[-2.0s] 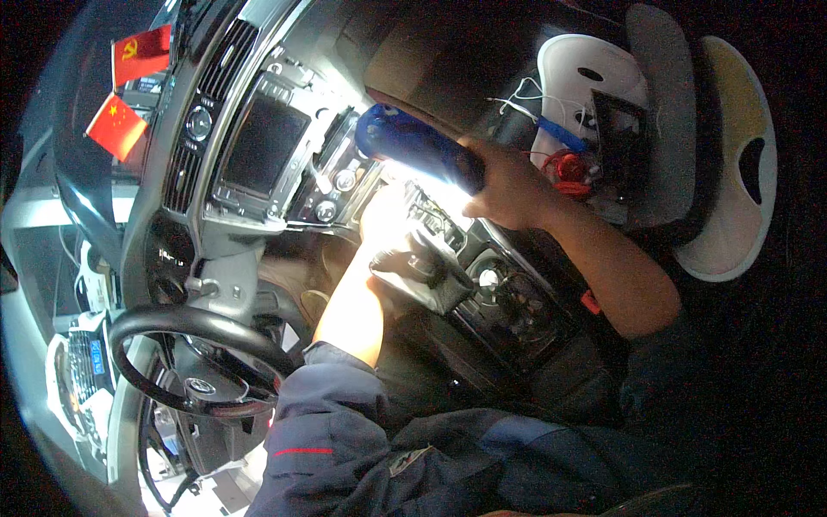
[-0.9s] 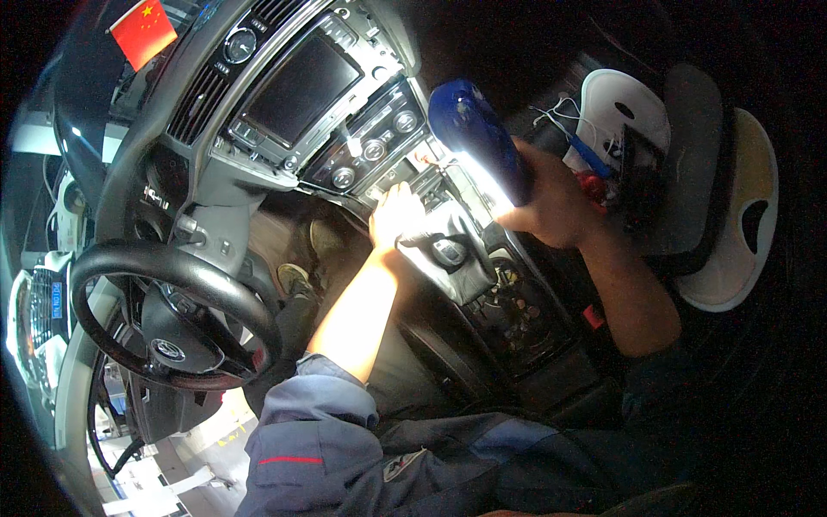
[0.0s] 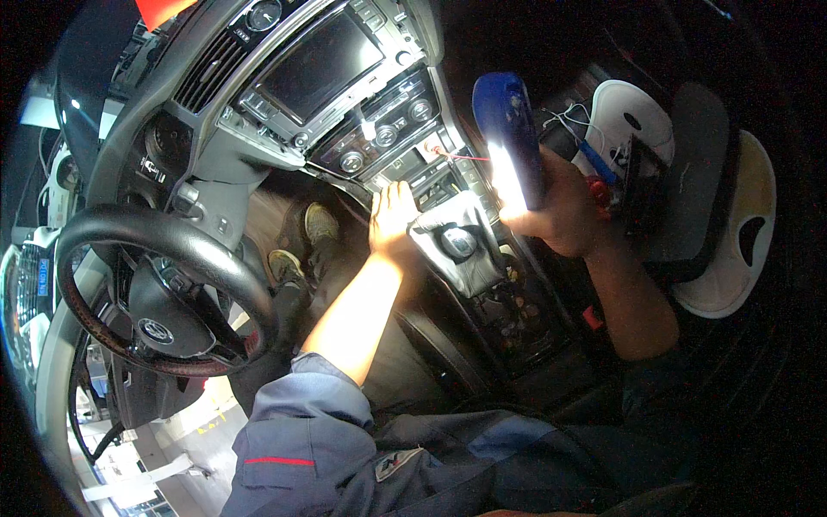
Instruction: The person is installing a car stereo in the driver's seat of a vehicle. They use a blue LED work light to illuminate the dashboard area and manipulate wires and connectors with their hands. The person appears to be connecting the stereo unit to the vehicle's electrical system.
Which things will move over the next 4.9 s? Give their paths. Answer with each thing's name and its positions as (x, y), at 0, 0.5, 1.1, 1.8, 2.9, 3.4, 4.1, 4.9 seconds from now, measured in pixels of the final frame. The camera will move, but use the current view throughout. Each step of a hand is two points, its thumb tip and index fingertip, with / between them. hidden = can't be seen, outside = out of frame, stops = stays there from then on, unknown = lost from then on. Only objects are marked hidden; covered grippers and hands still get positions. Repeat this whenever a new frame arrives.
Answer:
blue LED work light: (510, 141) (507, 145) (508, 136) (517, 108) (357, 278) (399, 327) (478, 335) (482, 284)
left hand: (418, 210)/(401, 183) (441, 205)/(419, 170) (447, 192)/(426, 159) (442, 192)/(426, 152) (399, 427)/(400, 380) (413, 386)/(397, 366) (456, 405)/(439, 376) (492, 400)/(479, 378)
right hand: (507, 221)/(503, 168) (507, 221)/(501, 171) (509, 221)/(499, 166) (550, 184)/(545, 137) (545, 287)/(535, 250) (598, 205)/(603, 199) (597, 242)/(601, 252) (610, 300)/(610, 281)

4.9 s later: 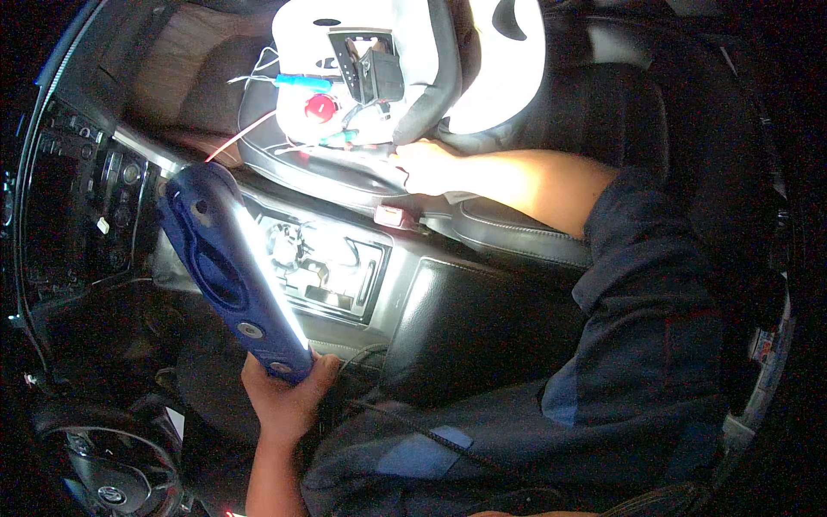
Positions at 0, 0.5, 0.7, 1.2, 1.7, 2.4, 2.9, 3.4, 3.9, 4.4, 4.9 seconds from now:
blue LED work light: (236, 274) (317, 284) (291, 283) (305, 291) (304, 293) (310, 289) (180, 332) (197, 234) (199, 251) (189, 280) (189, 280)
red-handled screwdriver: (405, 183) (405, 183) (405, 183) (405, 183) (405, 183) (393, 177) (400, 167) (234, 149) (138, 238) (167, 286) (147, 208)
left hand: (329, 357)/(301, 348) (365, 370)/(331, 350) (360, 370)/(327, 357) (360, 371)/(328, 354) (355, 371)/(322, 354) (351, 368)/(318, 350) (252, 361)/(232, 360) (213, 275)/(195, 265) (206, 267)/(190, 255) (180, 284)/(188, 275) (158, 255)/(162, 250)
right hand: (409, 183)/(400, 168) (400, 174)/(375, 158) (401, 176)/(378, 157) (402, 181)/(378, 152) (401, 152)/(386, 131) (406, 182)/(402, 183) (407, 174)/(407, 168) (231, 182)/(228, 161) (153, 253)/(159, 234) (180, 294)/(182, 279) (152, 202)/(157, 185)

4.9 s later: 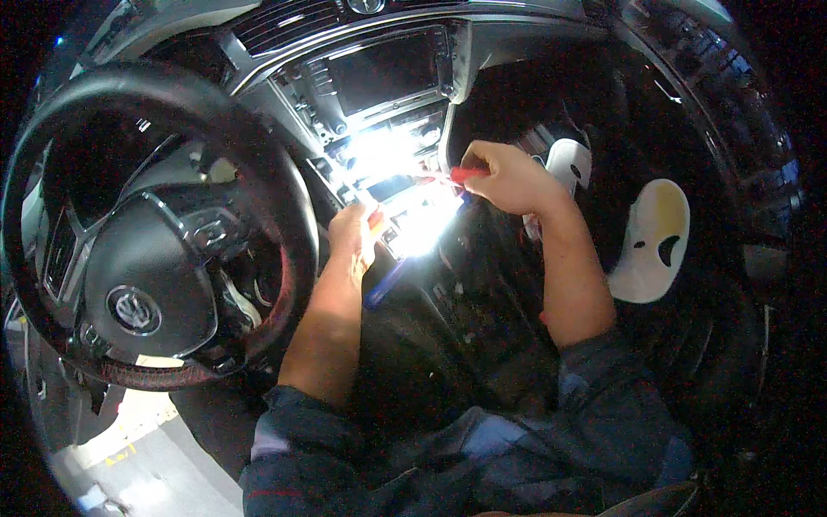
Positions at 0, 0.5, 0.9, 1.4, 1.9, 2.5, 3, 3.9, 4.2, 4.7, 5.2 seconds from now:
red-handled screwdriver: (452, 176) (429, 178) (427, 179) (429, 184) (424, 184) hidden hidden hidden hidden hidden hidden
left hand: (368, 201)/(372, 202) (359, 183)/(367, 184) (357, 183)/(364, 184) (364, 183)/(379, 184) (377, 184)/(392, 188) (399, 184)/(394, 195) (378, 198)/(382, 204) (384, 204)/(384, 206) (396, 201)/(391, 208) (400, 213)/(377, 199) (387, 207)/(368, 197)
right hand: (466, 179)/(469, 172) (444, 178)/(444, 177) (442, 184)/(441, 177) (438, 190)/(438, 182) (433, 190)/(429, 185) (418, 192)/(419, 185) (409, 187)/(412, 191) stops

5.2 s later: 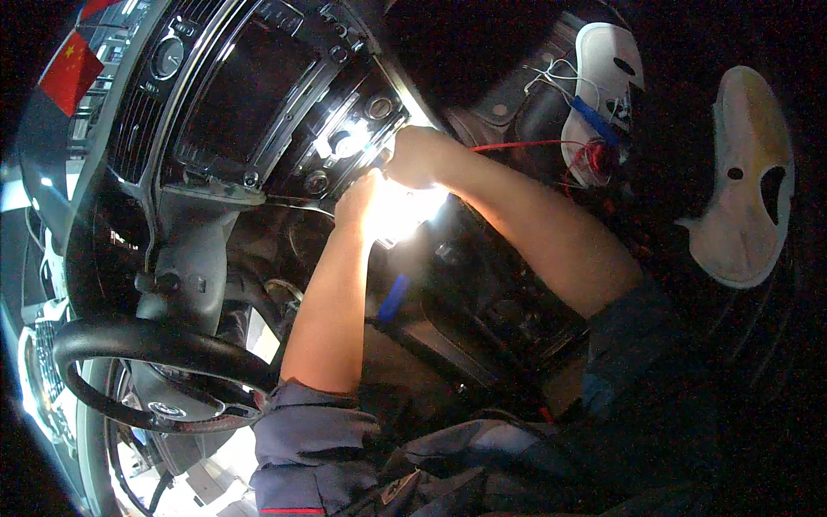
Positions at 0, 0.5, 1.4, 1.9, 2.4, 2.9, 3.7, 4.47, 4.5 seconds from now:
left hand: (396, 189)/(377, 182) (393, 188)/(376, 166) (415, 189)/(389, 170) (401, 191)/(383, 177) (397, 209)/(371, 186) (393, 199)/(379, 185) (400, 202)/(386, 180) stops
right hand: (392, 172)/(399, 171) (394, 173)/(401, 172) (381, 171)/(409, 171) (397, 173)/(411, 168) (415, 172)/(418, 163) stops

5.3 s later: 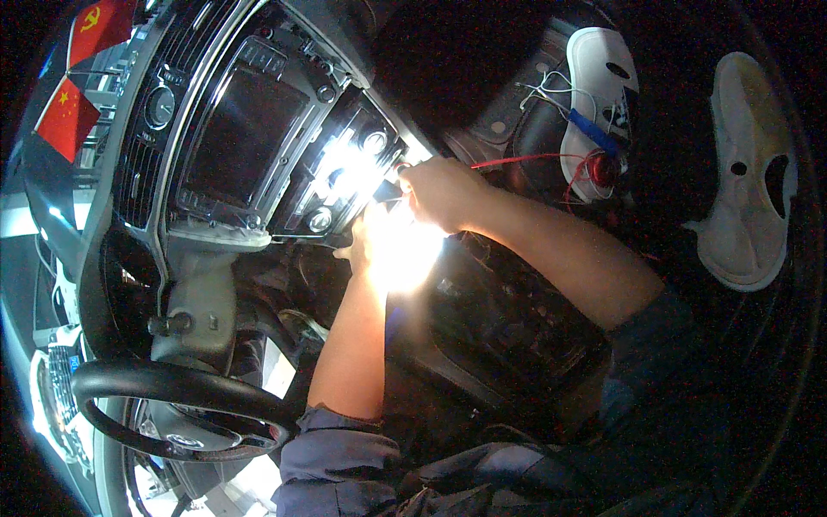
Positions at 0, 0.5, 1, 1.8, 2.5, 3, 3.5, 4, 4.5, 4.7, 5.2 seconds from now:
blue LED work light: (404, 286) (404, 286) (404, 286) (404, 286) (413, 303) (366, 333) (370, 358) (325, 356) (322, 351) (322, 344) (336, 368)
red-handled screwdriver: (403, 181) (403, 182) (402, 182) (395, 173) (375, 213) hidden hidden hidden hidden hidden hidden
left hand: (407, 230)/(390, 205) (406, 231)/(391, 204) (412, 229)/(396, 203) (420, 229)/(391, 200) (434, 329)/(406, 301) (367, 354)/(362, 344) (401, 428)/(389, 415) (387, 417)/(380, 408) (388, 404)/(382, 393) (397, 392)/(389, 379) (398, 395)/(395, 384)
right hand: (418, 205)/(419, 194) (418, 203)/(420, 195) (419, 206)/(422, 198) (404, 216)/(404, 196) (404, 223)/(379, 216) (411, 225)/(388, 206) (416, 231)/(388, 218) (412, 232)/(387, 219) (402, 219)/(383, 206) (395, 210)/(388, 196) (378, 243)/(379, 222)

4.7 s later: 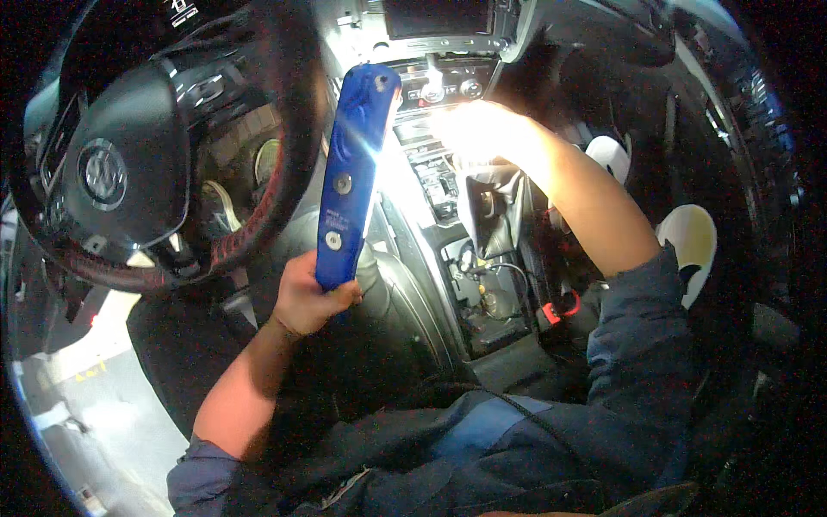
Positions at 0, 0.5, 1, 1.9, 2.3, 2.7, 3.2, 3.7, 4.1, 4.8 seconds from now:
blue LED work light: (355, 178) (348, 211) (338, 213) (333, 207) stops
left hand: (357, 287)/(350, 272) (356, 290)/(348, 282) (344, 292)/(342, 287) (341, 290)/(338, 282) (342, 291)/(338, 284) (342, 292)/(339, 287) (341, 294)/(338, 287) stops
right hand: (439, 141)/(433, 131) (396, 157)/(404, 145) (410, 165)/(422, 153) (417, 147)/(420, 145) (416, 149)/(429, 136) (424, 147)/(431, 148) (419, 159)/(429, 154) (421, 163)/(425, 161) (419, 152)/(423, 151) (430, 146)/(428, 151)

